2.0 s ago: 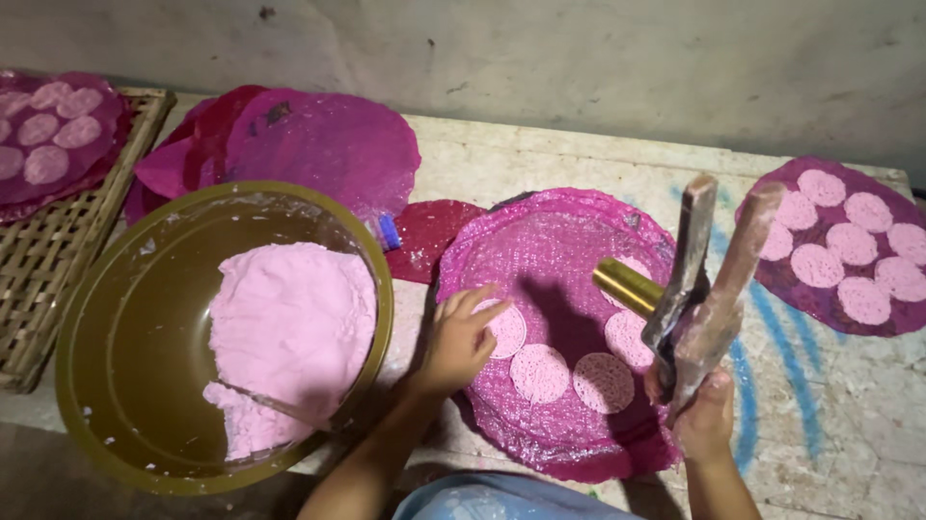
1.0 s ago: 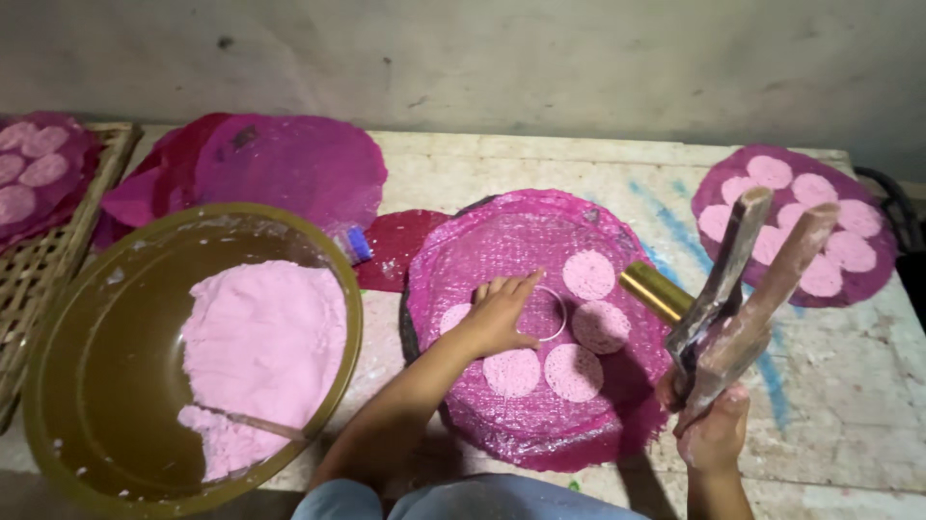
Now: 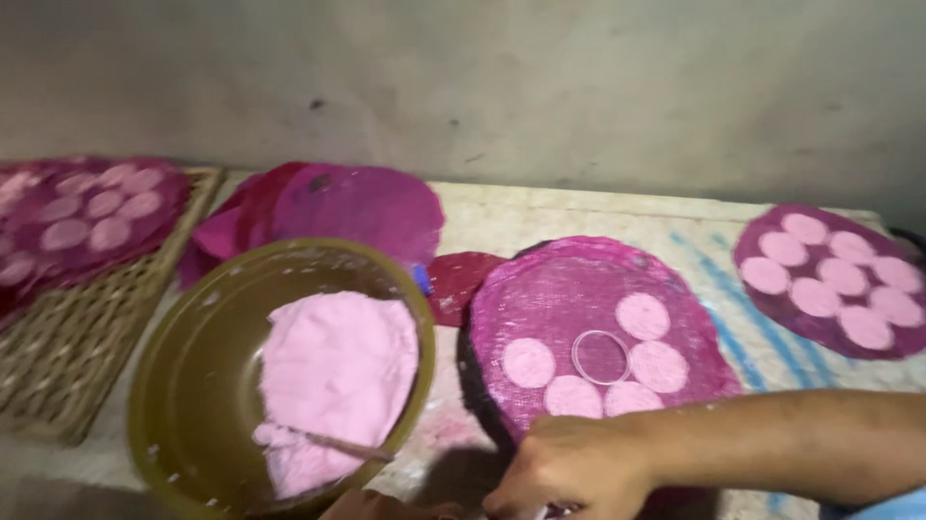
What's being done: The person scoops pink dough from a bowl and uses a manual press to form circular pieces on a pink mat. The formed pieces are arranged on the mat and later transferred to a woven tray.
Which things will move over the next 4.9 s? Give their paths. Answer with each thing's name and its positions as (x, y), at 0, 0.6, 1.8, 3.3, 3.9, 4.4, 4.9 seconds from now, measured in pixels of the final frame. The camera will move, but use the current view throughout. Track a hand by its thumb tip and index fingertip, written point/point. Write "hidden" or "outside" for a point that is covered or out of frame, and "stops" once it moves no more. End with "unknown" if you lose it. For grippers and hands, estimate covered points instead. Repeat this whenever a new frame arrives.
dough press body with brass barrel: (451, 403) (277, 400) (218, 367) (244, 380) (222, 357) (238, 344) (247, 358)
wooden-handled press plunger: (416, 367) (201, 274) stops
flat wooden spatula: (336, 443) (336, 443) (358, 368) (260, 355) (275, 357) (297, 351) (337, 397)
left hand: (455, 431)/(470, 421) (280, 434)/(308, 418) (259, 358)/(213, 326) (272, 370)/(240, 326) (245, 347)/(190, 312) (245, 336)/(211, 308) (289, 374)/(294, 359)
right hand: outside/(542, 510) (380, 268)/(338, 251) (384, 366)/(367, 365) (322, 346)/(306, 333) (324, 372)/(283, 348) (329, 360)/(302, 341) (330, 350)/(307, 298)

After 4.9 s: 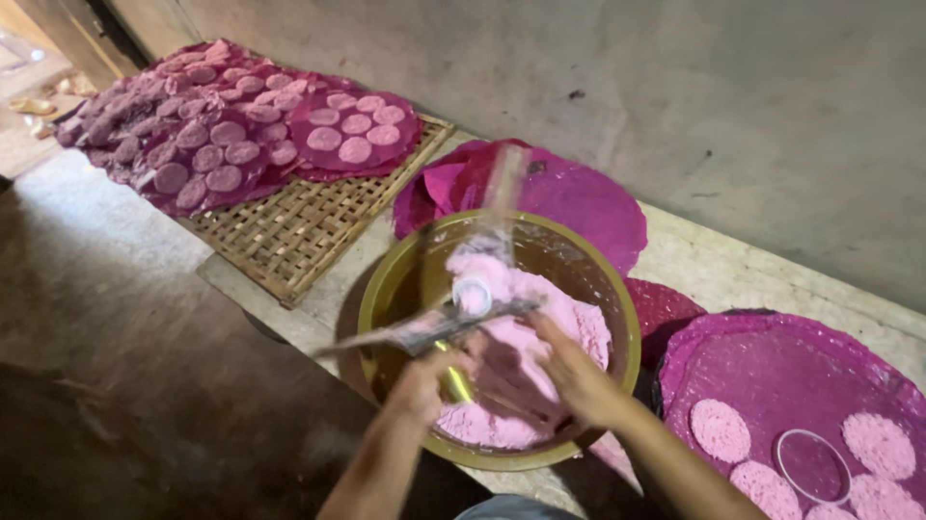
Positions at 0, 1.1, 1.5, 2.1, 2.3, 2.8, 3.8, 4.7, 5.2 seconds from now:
dough press body with brass barrel: (438, 332) (845, 518) outside (854, 462) (843, 466) (853, 445) (850, 435) outside outside
wooden-handled press plunger: (485, 253) outside outside (905, 432) (890, 440) (902, 426) (901, 422) outside outside
white ring mold: (813, 467) (813, 467) (813, 467) (813, 467) (813, 467) (813, 467) (813, 467) (833, 470) (765, 401)
left hand: (471, 363)/(477, 350) outside/(900, 507) (845, 404)/(881, 391) (740, 332)/(762, 336) (732, 334)/(745, 339) (747, 325)/(769, 330) (769, 313)/(795, 320) (838, 510)/(841, 419) (770, 436)/(771, 358)
right hand: (528, 358)/(520, 300) outside outside outside/(919, 513) outside outside outside/(904, 478) outside outside

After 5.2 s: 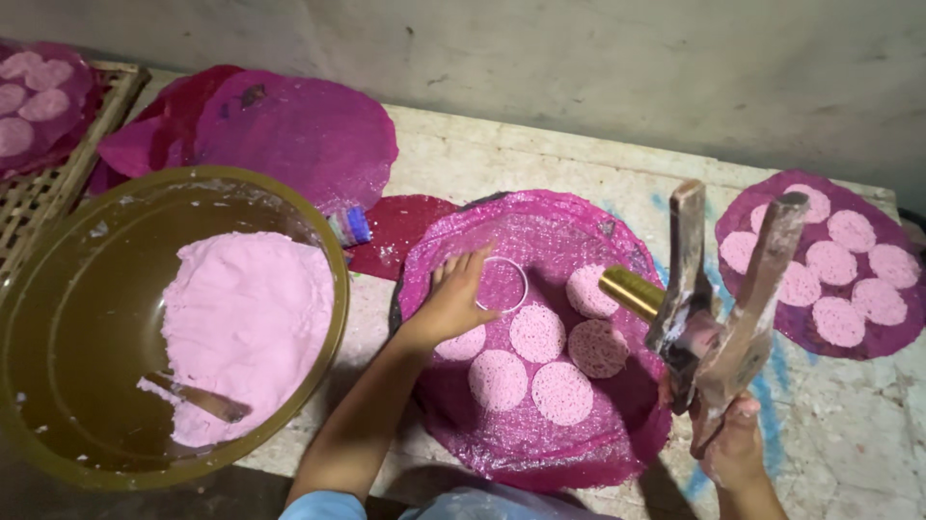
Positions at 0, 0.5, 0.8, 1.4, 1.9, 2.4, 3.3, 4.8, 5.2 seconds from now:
dough press body with brass barrel: (680, 325) (527, 315) (492, 281) (498, 269) (510, 282) (506, 273) (696, 320) outside (132, 498)
wooden-handled press plunger: (735, 350) (553, 291) (503, 247) (504, 240) (517, 252) (513, 243) (733, 326) outside outside
white ring mold: (499, 285) (498, 289) (498, 289) (498, 289) (498, 289) (498, 289) (499, 291) (534, 259) (534, 259)
left hand: (501, 317)/(490, 243) (407, 214)/(482, 196) (375, 196)/(403, 205) (399, 197)/(411, 206) (418, 209)/(427, 215) (407, 195)/(419, 203) (502, 321)/(493, 242) outside outside
right hand: (756, 409)/(687, 369) (604, 315)/(591, 360) (546, 257)/(580, 307) (535, 253)/(559, 273) (548, 259)/(574, 294) (545, 255)/(561, 280) (738, 371)/(673, 374) outside outside

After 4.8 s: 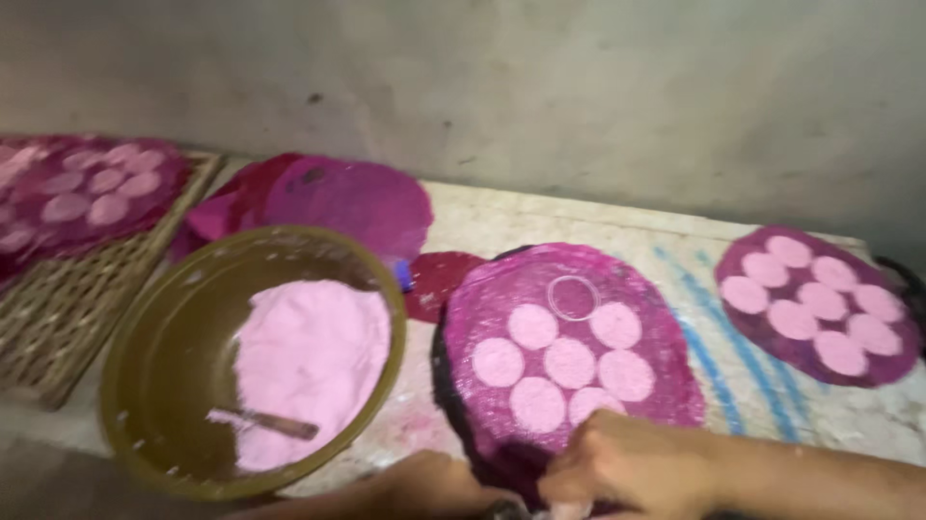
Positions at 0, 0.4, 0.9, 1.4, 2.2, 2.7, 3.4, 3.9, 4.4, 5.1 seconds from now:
dough press body with brass barrel: (506, 511) (266, 461) (133, 395) (128, 397) (226, 368) (221, 366) (190, 338) (217, 326) (217, 352) (460, 480)
wooden-handled press plunger: (567, 508) (386, 488) (106, 297) (106, 297) (106, 297) (106, 297) (106, 297) (106, 297) (106, 297) (446, 466)
flat wooden spatula: (269, 422) (269, 422) (269, 422) (254, 392) (262, 319) (252, 340) (217, 330) (267, 333) (340, 378) (340, 378)
left hand: (497, 506)/(503, 496) (267, 501)/(302, 485) (183, 385)/(179, 361) (164, 368)/(98, 351) (250, 367)/(231, 304) (230, 364)/(229, 332) (196, 327)/(147, 300) (224, 330)/(155, 296) (250, 379)/(267, 375) (482, 486)/(485, 459)
right hand: outside/(602, 498) (446, 491)/(467, 444) (313, 350)/(288, 338) (301, 398)/(301, 386) (296, 310)/(298, 303) (312, 347)/(296, 331) (252, 350)/(212, 317) (285, 349)/(276, 327) (285, 328)/(256, 278) (462, 493)/(430, 452)

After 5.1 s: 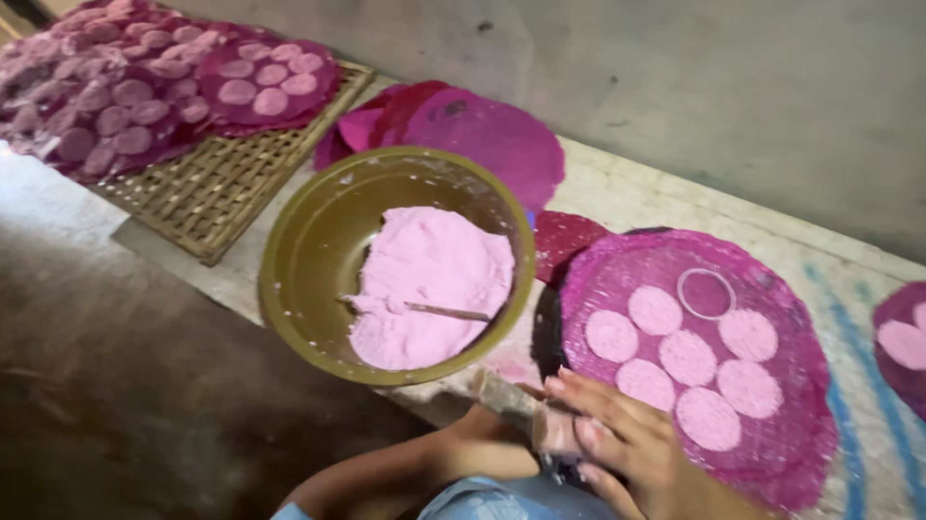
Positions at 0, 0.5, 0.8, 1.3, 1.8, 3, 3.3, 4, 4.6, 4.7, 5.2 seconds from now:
dough press body with brass barrel: (557, 448) (770, 425) (888, 517) (884, 437) (819, 445) (645, 414) (659, 375) (654, 363) (642, 373) (650, 366) (636, 351)
wooden-handled press plunger: (567, 430) (868, 479) outside outside (864, 474) (718, 402) (716, 341) (684, 332) (675, 344) (680, 337) (664, 329)
pink mesh mat with dough rounds: (692, 358) (692, 358) (651, 377) (660, 369) (654, 351) (701, 376) stops
round stack of pink mesh mats: (690, 368) (690, 368) (649, 387) (657, 376) (647, 357) (695, 383) stops
left hand: (563, 460)/(567, 435) (666, 357)/(694, 314) (567, 273)/(565, 260) (528, 354)/(516, 338) (553, 424)/(565, 404) (592, 265)/(667, 253) (575, 259)/(600, 269) (563, 272)/(577, 280) (563, 273)/(577, 284) (570, 269)/(583, 279) (567, 248)/(583, 261)
right hand: (575, 461)/(570, 413) outside/(756, 495) outside/(864, 517) (843, 505)/(850, 470) (775, 505)/(786, 479) (762, 455)/(704, 478) (748, 370)/(747, 449) (706, 356)/(737, 408) (701, 365)/(721, 422) (704, 358)/(726, 408) (694, 350)/(695, 381)

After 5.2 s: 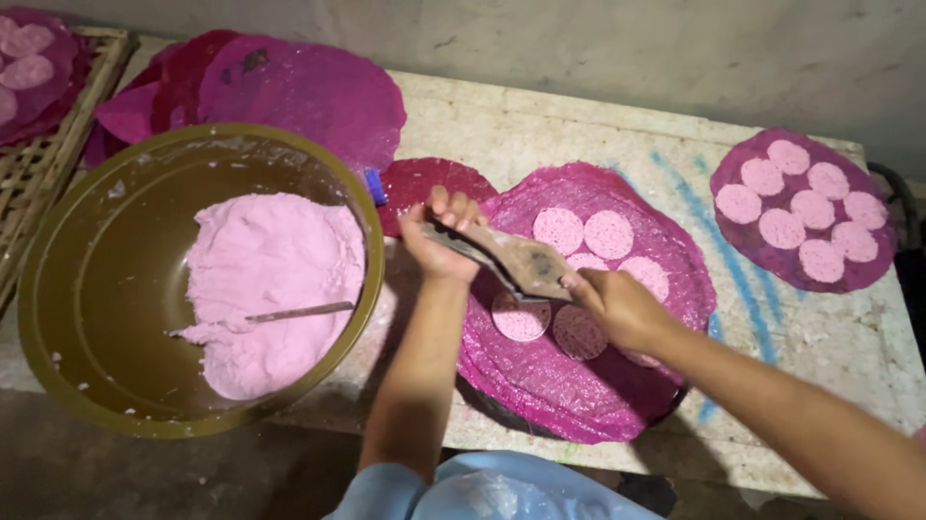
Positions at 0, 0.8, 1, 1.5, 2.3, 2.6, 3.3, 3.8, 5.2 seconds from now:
dough press body with brass barrel: (521, 286) (731, 317) (749, 331) (777, 340) (742, 308) (477, 194) (412, 170) stops
wooden-handled press plunger: (535, 264) (772, 334) (795, 349) (822, 363) (790, 315) (453, 159) (395, 172) stops
white ring mold: (521, 313) (537, 309) (543, 310) (548, 362) (476, 374) (406, 383) (399, 387) hidden hidden
pink mesh mat with dough rounds: (583, 298) (583, 298) (583, 298) (583, 298) (583, 298) (583, 298) (583, 298) (585, 310) (832, 319)
left hand: (422, 200)/(442, 211) (542, 338)/(507, 275) (544, 338)/(510, 277) (553, 406)/(518, 332) (487, 409)/(447, 324) (428, 413)/(386, 344) (424, 365)/(429, 334) (479, 290)/(466, 268) (673, 239)/(670, 226)
right hand: (570, 274)/(579, 300) (790, 382)/(729, 350) (813, 403)/(746, 357) (831, 418)/(765, 372) (789, 362)/(723, 331) (462, 217)/(472, 217) (542, 212)/(551, 196) (688, 294)/(697, 289) outside

